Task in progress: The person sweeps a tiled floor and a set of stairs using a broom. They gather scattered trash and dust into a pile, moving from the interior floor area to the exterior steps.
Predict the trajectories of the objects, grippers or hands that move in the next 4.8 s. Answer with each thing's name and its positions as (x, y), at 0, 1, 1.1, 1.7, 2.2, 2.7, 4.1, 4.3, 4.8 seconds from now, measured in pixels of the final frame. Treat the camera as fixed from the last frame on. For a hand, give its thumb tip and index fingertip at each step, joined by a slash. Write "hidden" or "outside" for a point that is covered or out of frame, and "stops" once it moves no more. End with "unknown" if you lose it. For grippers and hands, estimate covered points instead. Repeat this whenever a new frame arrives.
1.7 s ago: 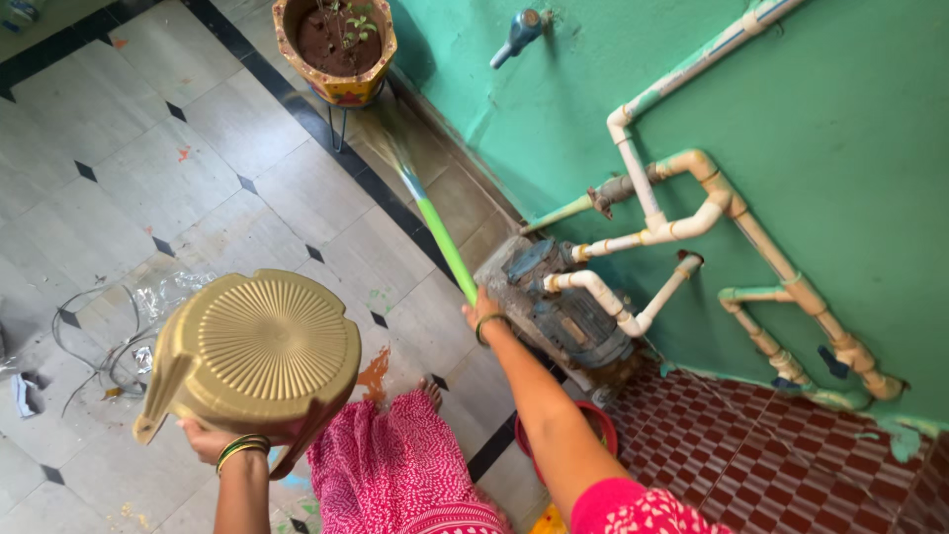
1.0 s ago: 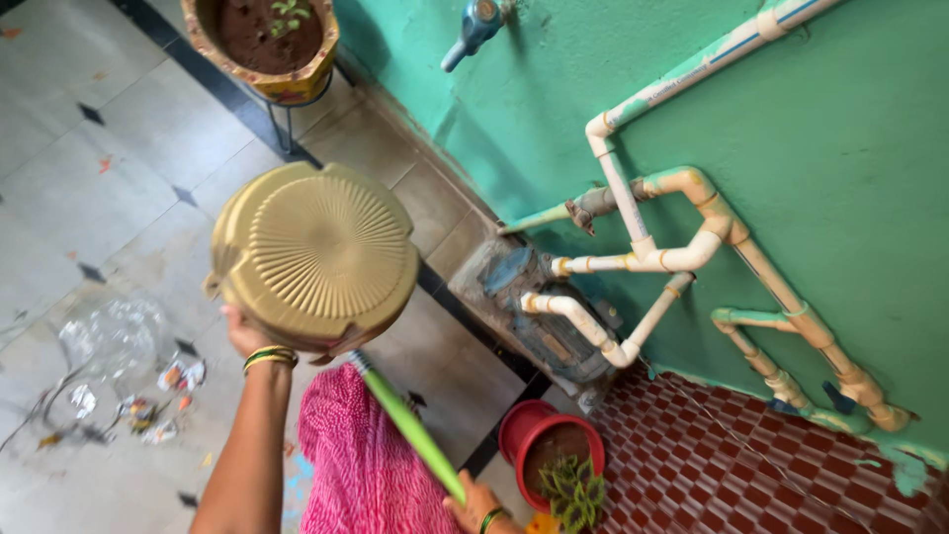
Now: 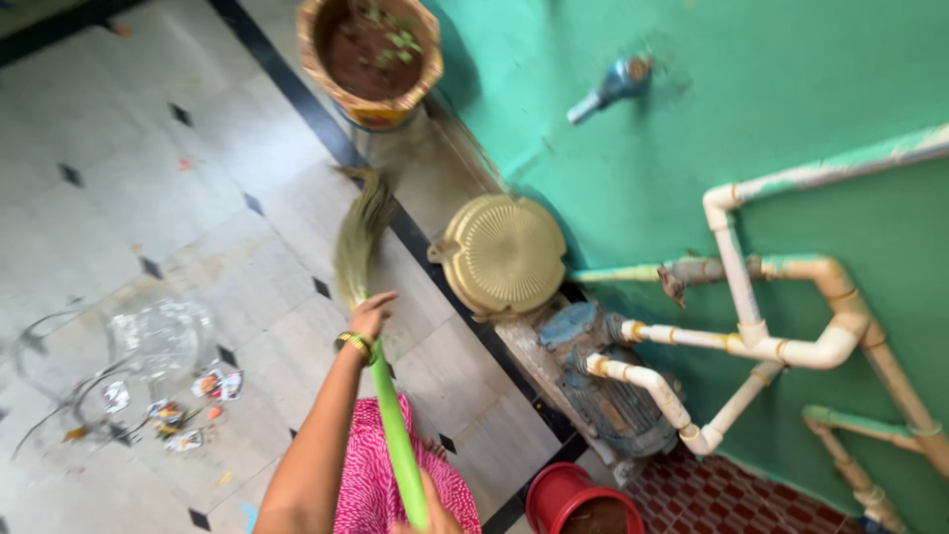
green-handled grass broom: (378, 363) (271, 267) (267, 276) (393, 489) (157, 392) (175, 382) (355, 407) (387, 323) (118, 205)
clear plastic bag: (160, 338) (160, 338) (160, 338) (160, 338) (128, 290) outside stops
bunch of small colourful wrappers: (185, 408) (185, 408) (185, 408) (185, 408) outside (51, 250) stops
left hand: (390, 314)/(396, 291) (205, 395)/(205, 381) (208, 401)/(203, 386) (299, 502)/(293, 489) (300, 524)/(302, 498) (281, 533)/(283, 505) (271, 495)/(268, 474) (268, 488)/(266, 464) (262, 501)/(266, 469)
right hand: (397, 485)/(406, 465) (338, 363)/(356, 352) (392, 359)/(395, 337) (470, 362)/(457, 376) (323, 337)/(285, 327) (435, 306)/(393, 323) (509, 289)/(480, 321) (509, 228)/(487, 249) (347, 192)/(283, 158)

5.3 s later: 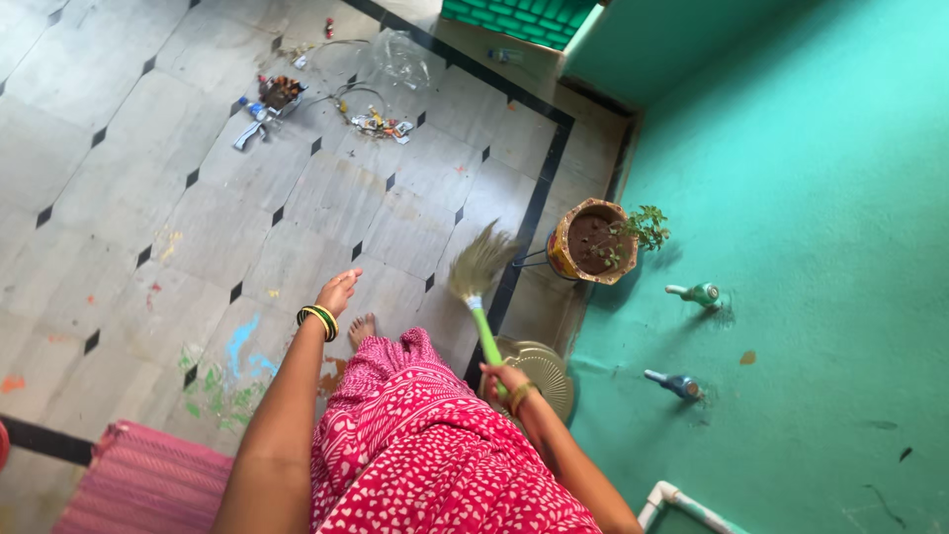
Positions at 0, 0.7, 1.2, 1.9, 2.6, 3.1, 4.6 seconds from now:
green-handled grass broom: (476, 306) (487, 214) (530, 186) (595, 131) (584, 118) (534, 120) (445, 126)
left hand: (358, 265)/(367, 262) (382, 207)/(391, 207) (419, 189)/(425, 193) (464, 154)/(468, 161) (469, 116)/(471, 122) (458, 126)/(461, 133) (355, 151)/(367, 156)
right hand: (474, 360)/(484, 367) (430, 288)/(441, 293) (482, 246)/(493, 251) (556, 206)/(579, 198) (575, 210)/(597, 200) (560, 212)/(571, 201) (447, 187)/(452, 200)

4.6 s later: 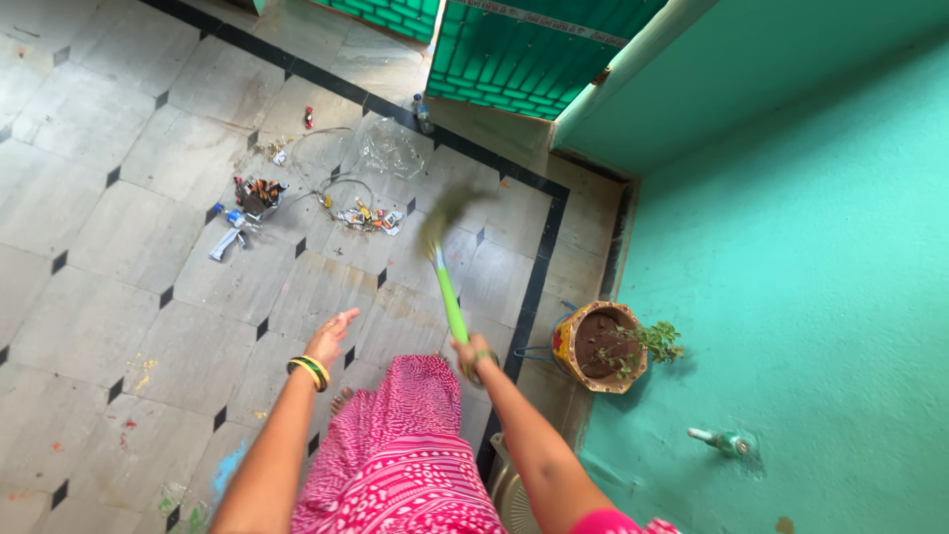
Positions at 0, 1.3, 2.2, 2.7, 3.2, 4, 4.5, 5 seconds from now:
green-handled grass broom: (440, 267) (385, 230) (256, 329) (339, 221) (301, 301) (382, 232) (411, 321) (454, 170)
black and orange wrapper: (259, 193) (259, 193) (259, 193) (314, 104) (352, 71) stops
blue and white wrapper: (231, 228) (231, 228) (231, 228) (312, 128) (360, 99) stops
bunch of small colourful wrappers: (368, 218) (314, 202) (269, 210) (269, 210) (269, 210) (343, 170) (370, 165) (375, 115)
left hand: (344, 313)/(358, 309) (261, 352)/(280, 340) (231, 403)/(249, 386) (241, 379)/(259, 362) (255, 365)/(275, 352) (278, 362)/(295, 350) (317, 329)/(332, 319) (310, 326)/(325, 316)
right hand: (446, 336)/(452, 346) (433, 352)/(445, 313) (350, 384)/(336, 366) (396, 302)/(393, 283) (430, 409)/(405, 393) (448, 325)/(433, 309) (528, 377)/(504, 364) (523, 262)/(516, 241)

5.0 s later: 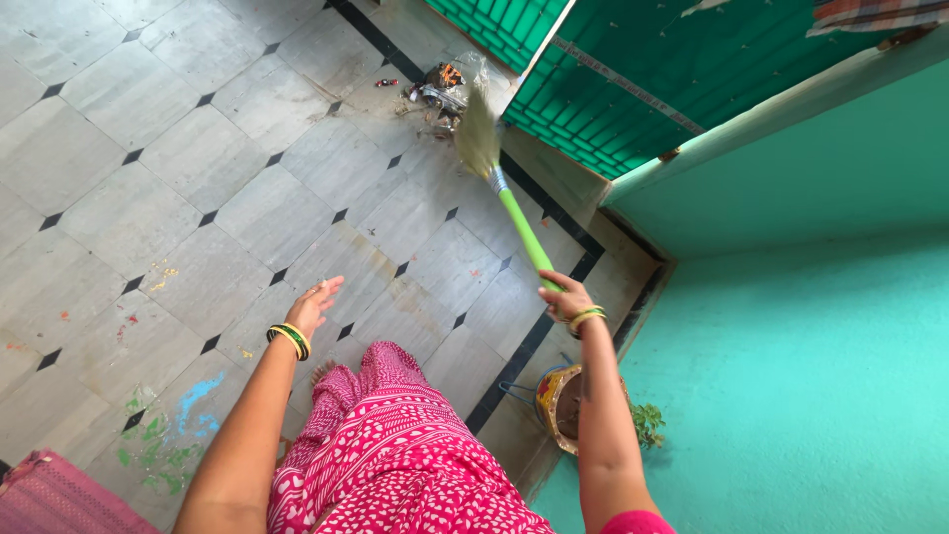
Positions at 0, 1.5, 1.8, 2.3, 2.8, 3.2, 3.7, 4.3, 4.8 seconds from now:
green-handled grass broom: (504, 190) (351, 146) (218, 113) (333, 41) (417, 105) (264, 275) (394, 268) (262, 375) (276, 216)
left hand: (326, 283)/(342, 279) (252, 165)/(275, 171) (223, 159)/(241, 159) (217, 178)/(236, 179) (262, 208)/(276, 199) (280, 299)/(289, 287) (263, 320)/(272, 310) (230, 329)/(243, 318) (160, 333)/(176, 322)
right hand: (538, 295)/(539, 274) (371, 295)/(358, 270) (307, 216)/(288, 204) (349, 123)/(345, 109) (424, 225)/(414, 196) (406, 334)/(383, 331) (480, 337)/(459, 324) (381, 372)/(375, 374) (325, 303)/(327, 280)

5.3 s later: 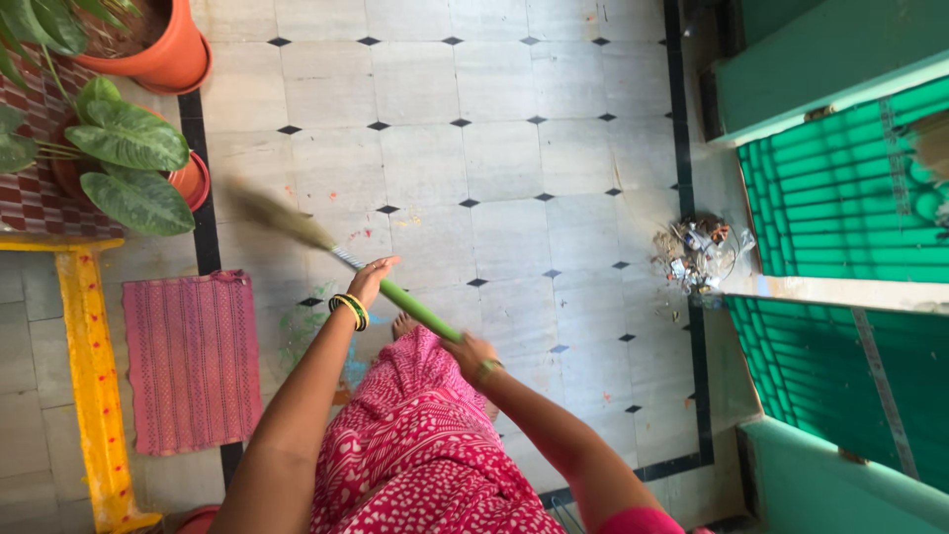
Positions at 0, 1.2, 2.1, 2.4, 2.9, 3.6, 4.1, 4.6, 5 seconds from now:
green-handled grass broom: (353, 264) (339, 71) (662, 186) (643, 227) (646, 340) (739, 533) (747, 375) (723, 428) (702, 385)
green metal gate panel: (853, 378) (853, 378) (853, 378) (853, 378) (853, 378) (853, 378) (853, 378) (895, 381) (872, 398)
left hand: (390, 261)/(403, 256) (412, 173)/(407, 163) (489, 192)/(481, 176) (530, 237)/(527, 220) (599, 352)/(596, 337) (701, 439)/(695, 429) (824, 348)/(833, 304) outside outside
right hand: (462, 354)/(439, 342) (421, 141)/(408, 138) (620, 240)/(634, 224) (585, 319)/(598, 298) (608, 479)/(615, 449) (687, 530)/outside (694, 430)/(685, 442) (662, 485)/(651, 490) (642, 448)/(631, 453)

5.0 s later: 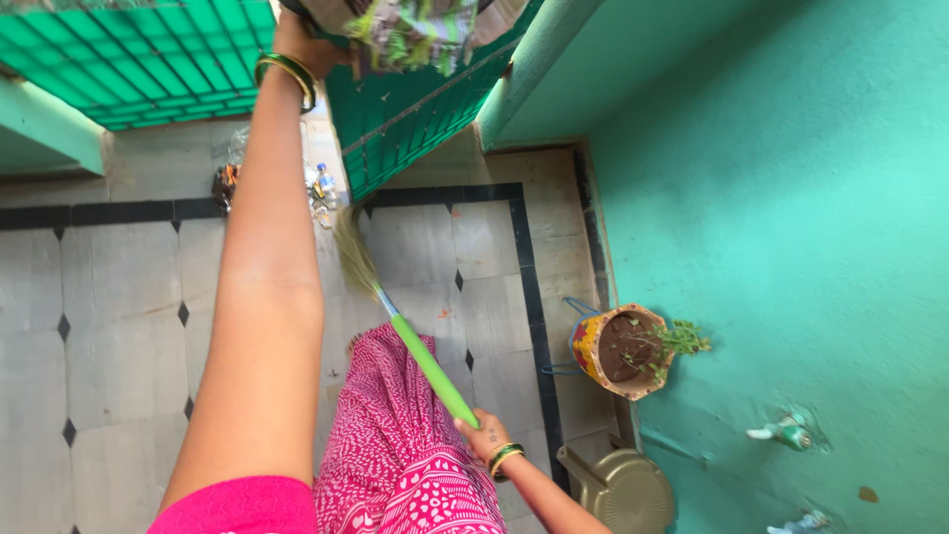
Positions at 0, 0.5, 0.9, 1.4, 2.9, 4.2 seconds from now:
green-handled grass broom: (396, 316) (468, 391) (441, 354) (467, 360) (577, 350) (448, 274)
green metal gate panel: (415, 104) (498, 141) (482, 232) (482, 232) (466, 171) (492, 211)
green striped cloth: (415, 30) (557, 114) (693, 132) (693, 132) (535, 124) (645, 109)
left hand: (359, 51)/outside (534, 203)/(511, 163) (460, 317)/(437, 278) (457, 343)/(444, 349) (472, 138)/(457, 132) (407, 339)/(375, 321)
right hand: (456, 421)/(462, 426) (517, 484)/(522, 491) (471, 412)/(467, 428) (488, 418)/(487, 437) (629, 417)/(631, 420) (531, 356)/(526, 353)

